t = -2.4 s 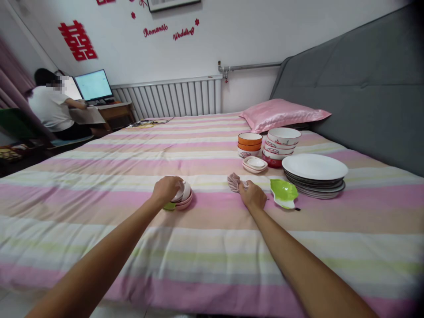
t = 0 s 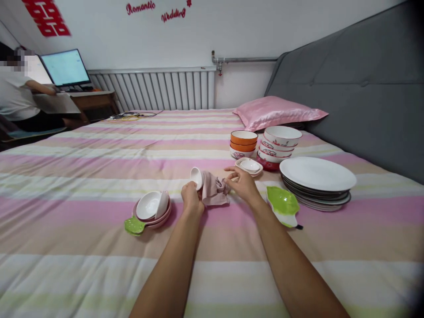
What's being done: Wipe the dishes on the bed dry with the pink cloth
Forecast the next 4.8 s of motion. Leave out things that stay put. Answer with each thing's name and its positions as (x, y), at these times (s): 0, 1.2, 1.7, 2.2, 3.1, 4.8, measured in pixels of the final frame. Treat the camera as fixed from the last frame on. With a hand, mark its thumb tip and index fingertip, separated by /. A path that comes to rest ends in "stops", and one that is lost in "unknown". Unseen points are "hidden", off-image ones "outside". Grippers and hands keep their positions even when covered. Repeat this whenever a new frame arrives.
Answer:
pink cloth: (214, 190) (224, 170) (215, 160) (216, 178) (223, 187) (217, 183)
small white dish: (196, 178) (235, 205) (219, 201) (206, 198) (208, 187) hidden
left hand: (199, 186)/(194, 184) (235, 204)/(239, 197) unknown
right hand: (227, 180)/(224, 171) (238, 154)/(241, 151) (250, 143)/(256, 140) (257, 151)/(262, 146) (225, 157)/(229, 153) (221, 172)/(219, 174)

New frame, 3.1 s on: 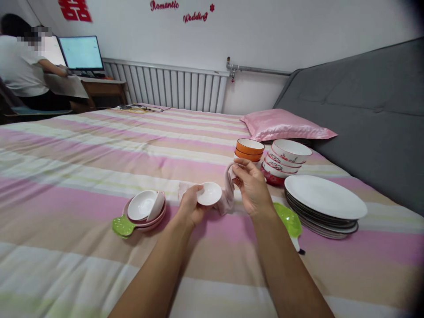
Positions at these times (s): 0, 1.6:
right hand: (233, 165)/(238, 162) (225, 180)/(223, 182)

